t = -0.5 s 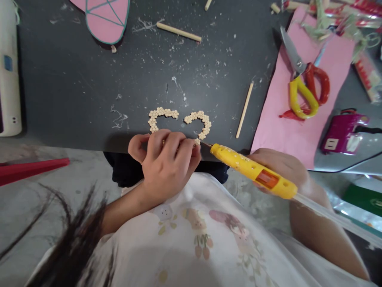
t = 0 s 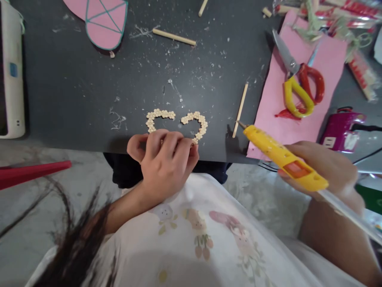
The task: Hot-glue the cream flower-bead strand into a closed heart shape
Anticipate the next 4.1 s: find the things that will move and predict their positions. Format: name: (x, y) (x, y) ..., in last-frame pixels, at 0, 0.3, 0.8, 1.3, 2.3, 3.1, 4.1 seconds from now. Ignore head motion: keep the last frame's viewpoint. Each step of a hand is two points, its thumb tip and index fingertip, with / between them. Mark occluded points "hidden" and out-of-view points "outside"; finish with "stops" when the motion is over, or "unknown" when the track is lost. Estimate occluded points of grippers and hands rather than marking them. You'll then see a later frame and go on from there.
yellow hot glue gun: (285, 159) (287, 126) (274, 122) (281, 112) stops
right hand: (275, 164)/(274, 153) (285, 138)/(293, 125) (272, 142)/(287, 124) (209, 137)/(202, 132) (204, 133)/(205, 134) stops

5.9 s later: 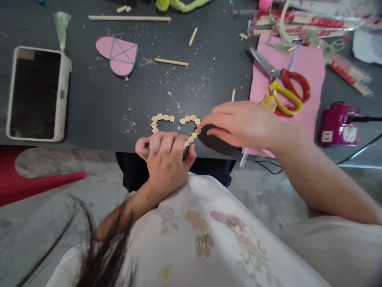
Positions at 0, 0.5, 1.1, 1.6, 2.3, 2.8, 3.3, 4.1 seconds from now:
cream flower-bead strand: (176, 128) (176, 127) (176, 127) (176, 127) (180, 129) (182, 131) (182, 132) (180, 135)
left hand: (190, 145)/(188, 141) (188, 141)/(187, 143) (188, 141)/(188, 142) (188, 141)/(187, 142) (191, 143)/(190, 143) (193, 145)/(192, 146) (195, 147)/(194, 148) (172, 153)/(173, 141)
right hand: (209, 129)/(202, 127) (197, 135)/(196, 136) (198, 134)/(197, 137) (197, 135)/(197, 136) (199, 137)/(200, 139) (203, 140)/(204, 140) (205, 143)/(206, 142) (204, 139)/(202, 139)

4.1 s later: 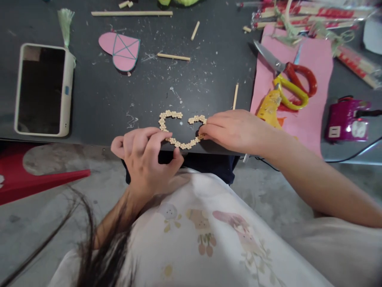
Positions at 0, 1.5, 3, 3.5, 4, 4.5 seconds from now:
yellow hot glue gun: (270, 108) (270, 108) (270, 108) (270, 108) (270, 108) (270, 119)
left hand: (174, 148)/(175, 137) (160, 123)/(162, 118) (177, 118)/(176, 115) (171, 121)/(172, 110) (165, 118)/(168, 109) (164, 120)/(168, 113)
right hand: (206, 134)/(204, 135) (203, 129)/(201, 130) (193, 115)/(189, 119) (213, 116)/(206, 110) (268, 139)/(279, 121) (263, 135)/(271, 120)

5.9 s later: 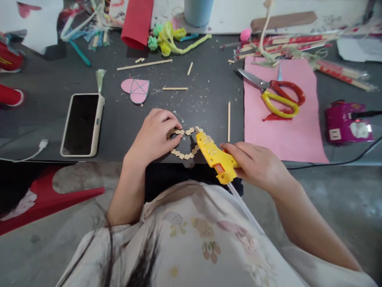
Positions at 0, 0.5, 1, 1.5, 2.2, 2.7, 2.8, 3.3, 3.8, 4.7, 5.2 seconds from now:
yellow hot glue gun: (216, 158) (207, 158) stops
right hand: (225, 163)/(222, 149) (218, 160)/(216, 156) (219, 157)/(215, 154) (218, 159)/(214, 154) (218, 157)/(214, 154) (217, 158)/(216, 155) (216, 158)/(216, 155) (217, 157)/(216, 155) (217, 157)/(216, 156) (216, 157)/(215, 155) (216, 159)/(214, 153)

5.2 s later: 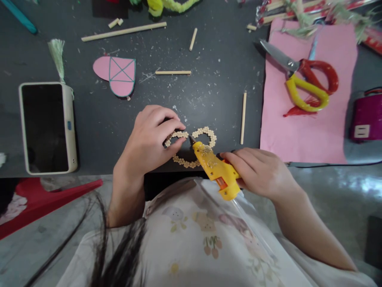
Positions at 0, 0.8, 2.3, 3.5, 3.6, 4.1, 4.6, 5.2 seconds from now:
yellow hot glue gun: (216, 170) (222, 173) (234, 102) stops
right hand: (229, 170)/(224, 158) (236, 181)/(228, 159) (202, 129)/(206, 135) (200, 130)/(201, 134) stops

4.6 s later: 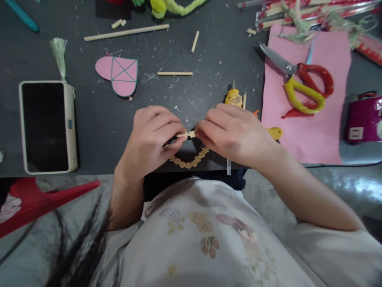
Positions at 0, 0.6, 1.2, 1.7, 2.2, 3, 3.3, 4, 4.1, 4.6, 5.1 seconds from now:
cream flower-bead strand: (189, 149) (189, 147) (188, 148) (188, 149) (188, 149) (187, 149) (187, 149) (194, 145) (195, 144) (189, 147) (189, 147)
left hand: (184, 136)/(186, 136) (184, 136)/(185, 135) (184, 136)/(183, 135) (185, 136)/(183, 136) (186, 135)/(183, 135) (185, 135)/(184, 136) (186, 135)/(184, 137) (197, 158)/(195, 155) (203, 159)/(200, 154) (165, 171)/(168, 175) (172, 174)/(175, 174)
right hand: (203, 128)/(205, 136) (202, 130)/(204, 133) (198, 129)/(200, 133) (198, 128)/(199, 134) (197, 129)/(199, 133) (194, 131)/(195, 137) (195, 131)/(194, 138) (230, 143)/(225, 143) (229, 147)/(226, 146) (236, 151)/(236, 152) (230, 151)/(226, 151)

